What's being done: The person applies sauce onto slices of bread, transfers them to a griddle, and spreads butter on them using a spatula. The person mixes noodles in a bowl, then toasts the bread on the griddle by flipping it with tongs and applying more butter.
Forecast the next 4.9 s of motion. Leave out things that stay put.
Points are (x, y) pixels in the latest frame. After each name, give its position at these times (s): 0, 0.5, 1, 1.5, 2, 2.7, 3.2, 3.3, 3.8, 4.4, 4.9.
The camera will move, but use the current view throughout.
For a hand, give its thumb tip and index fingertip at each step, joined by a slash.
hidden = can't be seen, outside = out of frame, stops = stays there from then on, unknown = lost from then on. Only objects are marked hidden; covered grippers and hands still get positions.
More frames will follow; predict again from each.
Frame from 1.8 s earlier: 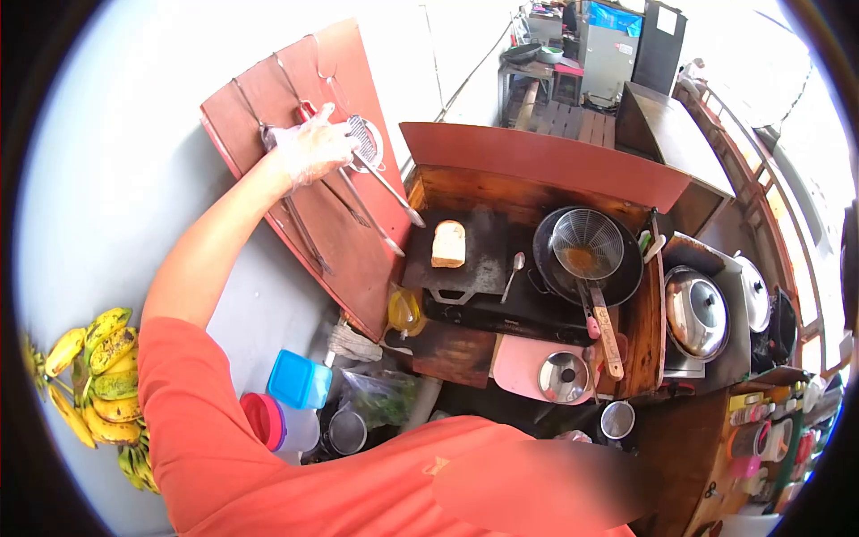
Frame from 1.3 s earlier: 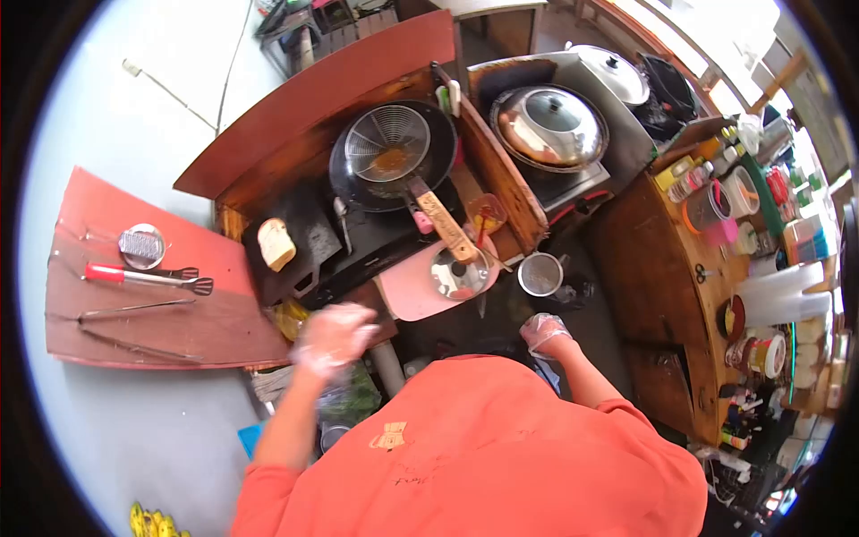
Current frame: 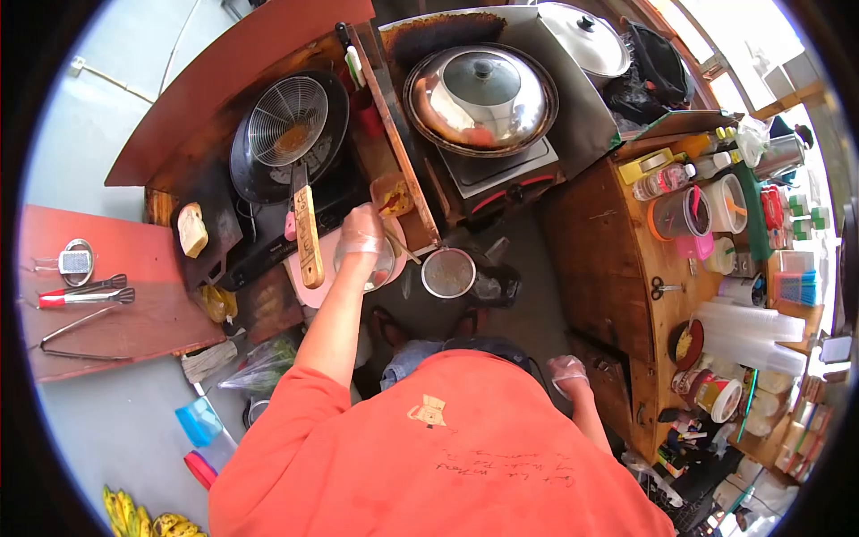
small pink butter spatula: (384, 211) (386, 215) (381, 215) (229, 319) (177, 257) (186, 257) (168, 232) (171, 231) (185, 238) (190, 261) (187, 256)
left hand: (376, 215)/(375, 215) (384, 211)/(387, 213) (368, 231)/(372, 230) (239, 348)/(240, 337) (167, 272)/(173, 271) (171, 268)/(177, 268) (162, 252)/(167, 251) (162, 248)/(168, 251) (170, 252)/(175, 255) (185, 274)/(185, 274) (182, 269)/(185, 271)
right hand: (552, 362)/(554, 366) (543, 368)/(547, 370) (545, 353)/(550, 356) (503, 336)/(513, 336) (458, 358)/(466, 358) (451, 360)/(456, 363) (453, 369)/(460, 367) (453, 366)/(459, 365) (450, 369)/(457, 366) (438, 361)/(443, 359) (442, 362)/(445, 359)

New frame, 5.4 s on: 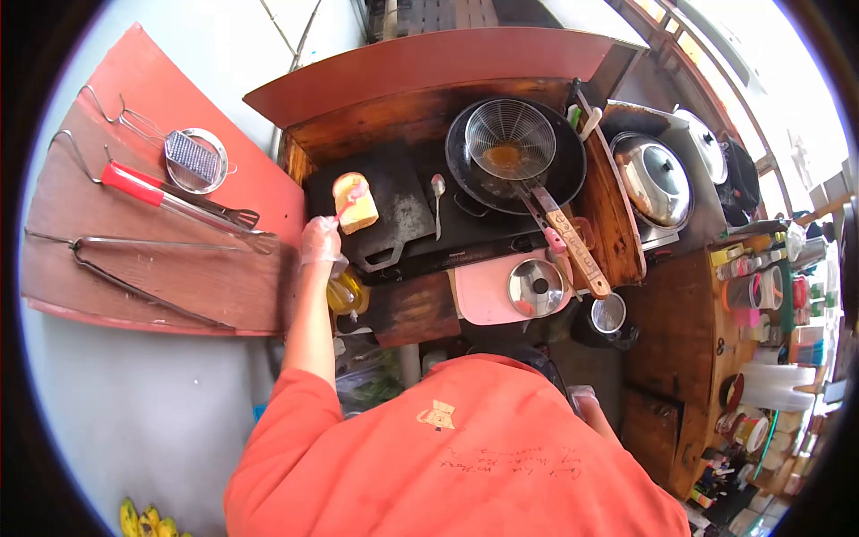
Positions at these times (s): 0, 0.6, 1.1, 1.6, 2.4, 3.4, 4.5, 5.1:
small pink butter spatula: (345, 207) (325, 200) (323, 229) (339, 213) (579, 250) hidden hidden hidden
metal fork: hidden hidden hidden hidden hidden (742, 376) hidden (751, 398)
left hand: (326, 220)/(325, 223) (325, 218)/(323, 221) (324, 248)/(324, 254) (332, 248)/(332, 243) (570, 274)/(568, 269) (626, 359)/(625, 350) (742, 391)/(739, 388) (748, 384)/(747, 382)
right hand: (569, 400)/(569, 396) (570, 394)/(569, 394) (570, 393)/(570, 392) (570, 394)/(569, 392) (614, 395)/(613, 395) (626, 409)/(621, 410) (681, 454)/(678, 454) (717, 398)/(713, 399)

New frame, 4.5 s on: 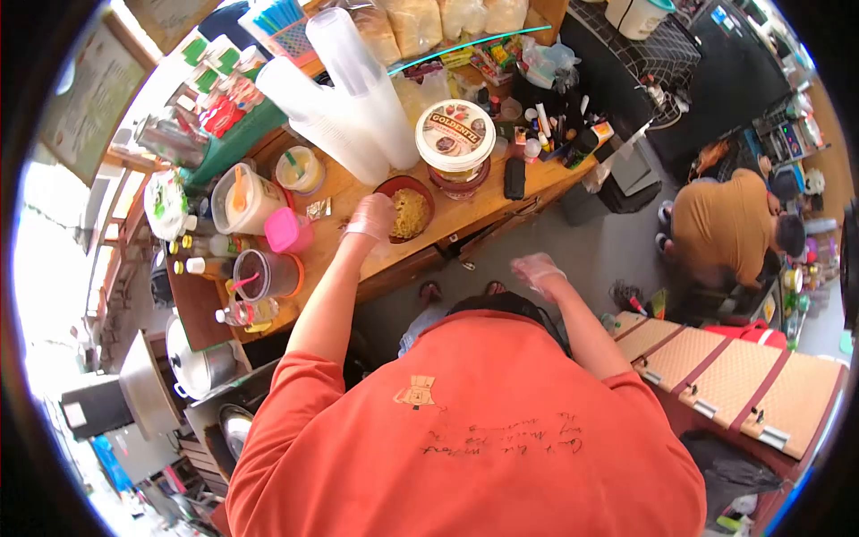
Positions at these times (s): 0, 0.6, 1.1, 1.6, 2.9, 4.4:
metal fork: hidden (387, 204) (385, 213) (386, 213) (384, 221) (382, 214)
left hand: (388, 207)/(386, 209) (370, 208)/(369, 207) (376, 213)/(377, 213) (368, 214)/(369, 213) (376, 222)/(379, 219) (373, 215)/(380, 213)
right hand: (516, 270)/(516, 273) (417, 238)/(421, 239) (425, 236)/(428, 239) (427, 240)/(432, 240) (430, 236)/(432, 236) (435, 239)/(438, 236)

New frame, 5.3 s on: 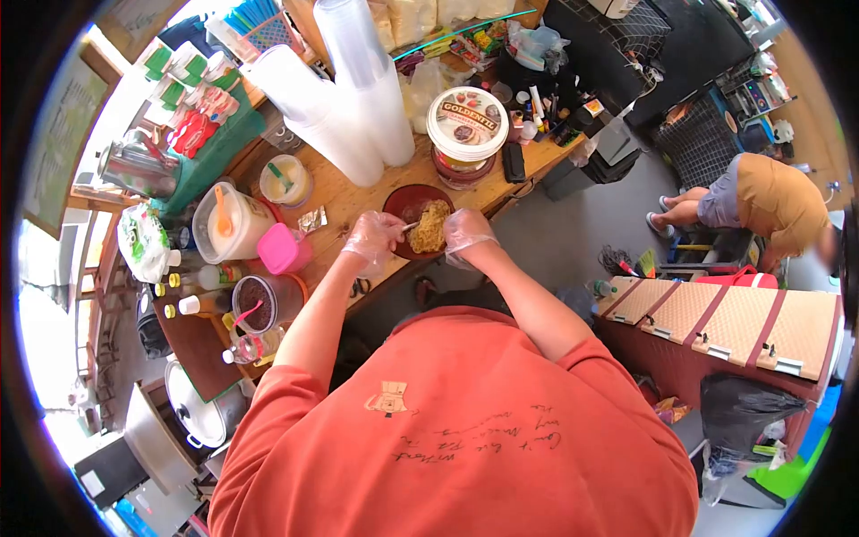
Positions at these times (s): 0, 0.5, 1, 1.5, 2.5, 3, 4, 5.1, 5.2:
red bowl of noodles: (419, 222) (425, 213) (420, 208) (419, 209) (421, 209) (415, 214) (408, 214) (409, 203) (409, 202)
metal fork: (409, 226) (402, 226) (402, 222) (403, 225) (407, 225) (387, 211) (398, 214) (400, 219) (394, 210)
left hand: (400, 229)/(404, 230) (385, 240)/(388, 242) (392, 225)/(390, 223) (393, 227)/(395, 228) (402, 224)/(401, 228) (384, 219)/(387, 219) (384, 219)/(384, 219) (384, 220)/(385, 221) (384, 219)/(377, 217)
right hand: (449, 229)/(453, 231) (456, 233)/(460, 231) (450, 225)/(452, 229) (447, 227)/(451, 231) (448, 226)/(451, 230) (446, 231)/(448, 232) (438, 226)/(441, 226) (438, 214)/(443, 220) (435, 218)/(441, 222)

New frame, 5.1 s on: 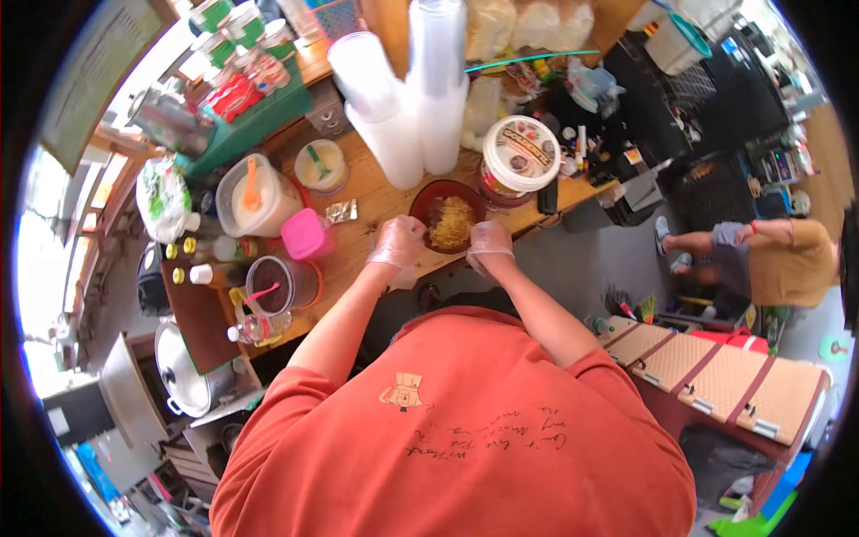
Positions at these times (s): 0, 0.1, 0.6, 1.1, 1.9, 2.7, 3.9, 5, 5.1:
metal fork: (431, 228) (428, 219) (409, 215) (409, 215) hidden hidden hidden hidden hidden
left hand: (419, 228)/(420, 230) (421, 227)/(414, 224) (385, 382)/(368, 379) outside outside outside outside outside outside
right hand: (472, 233)/(475, 239) (468, 236)/(472, 240) (465, 224)/(462, 226) (456, 294)/(454, 295) outside outside outside outside outside

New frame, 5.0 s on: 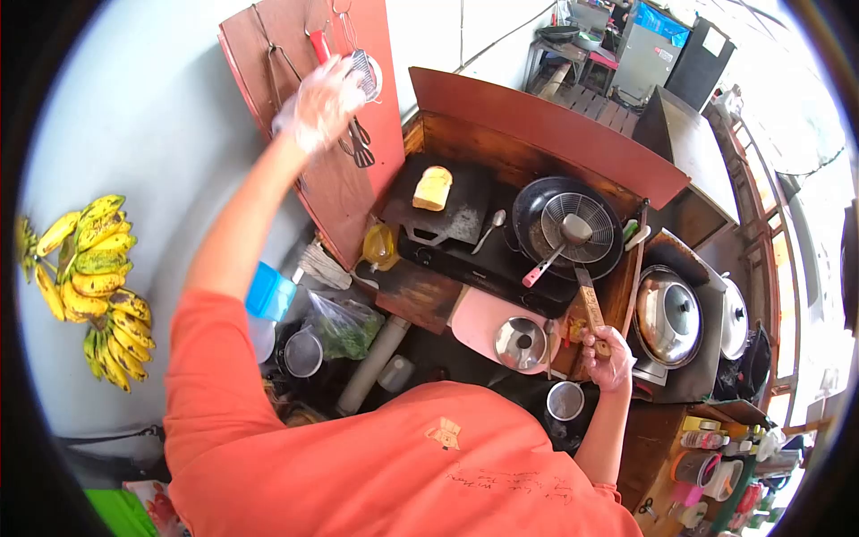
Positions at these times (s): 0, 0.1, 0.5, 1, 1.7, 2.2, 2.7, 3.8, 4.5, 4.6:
red-handled metal tongs: (344, 105) (342, 101) (339, 95) (406, 160) (397, 233) (393, 255) (421, 203) (406, 231) (413, 218) (413, 220)
wire skimmer with wooden handle: (582, 273) (578, 269) (573, 267) (568, 266) (559, 258) stops
left hand: (355, 102)/(353, 96) (345, 81)/(344, 76) (338, 69)/(336, 67) (395, 143)/(388, 145) (390, 238)/(391, 246) (383, 257)/(383, 262) (419, 206)/(418, 212) (394, 240)/(391, 239) (393, 234)/(395, 228) (391, 235)/(393, 228)
right hand: (601, 328)/(590, 330) (596, 325)/(584, 326) (586, 326)/(573, 327) (580, 321)/(563, 321) (593, 340)/(567, 332) (589, 360)/(566, 350) (585, 360)/(563, 354) (582, 356)/(564, 358) (604, 345)/(600, 347) (608, 343)/(606, 346)

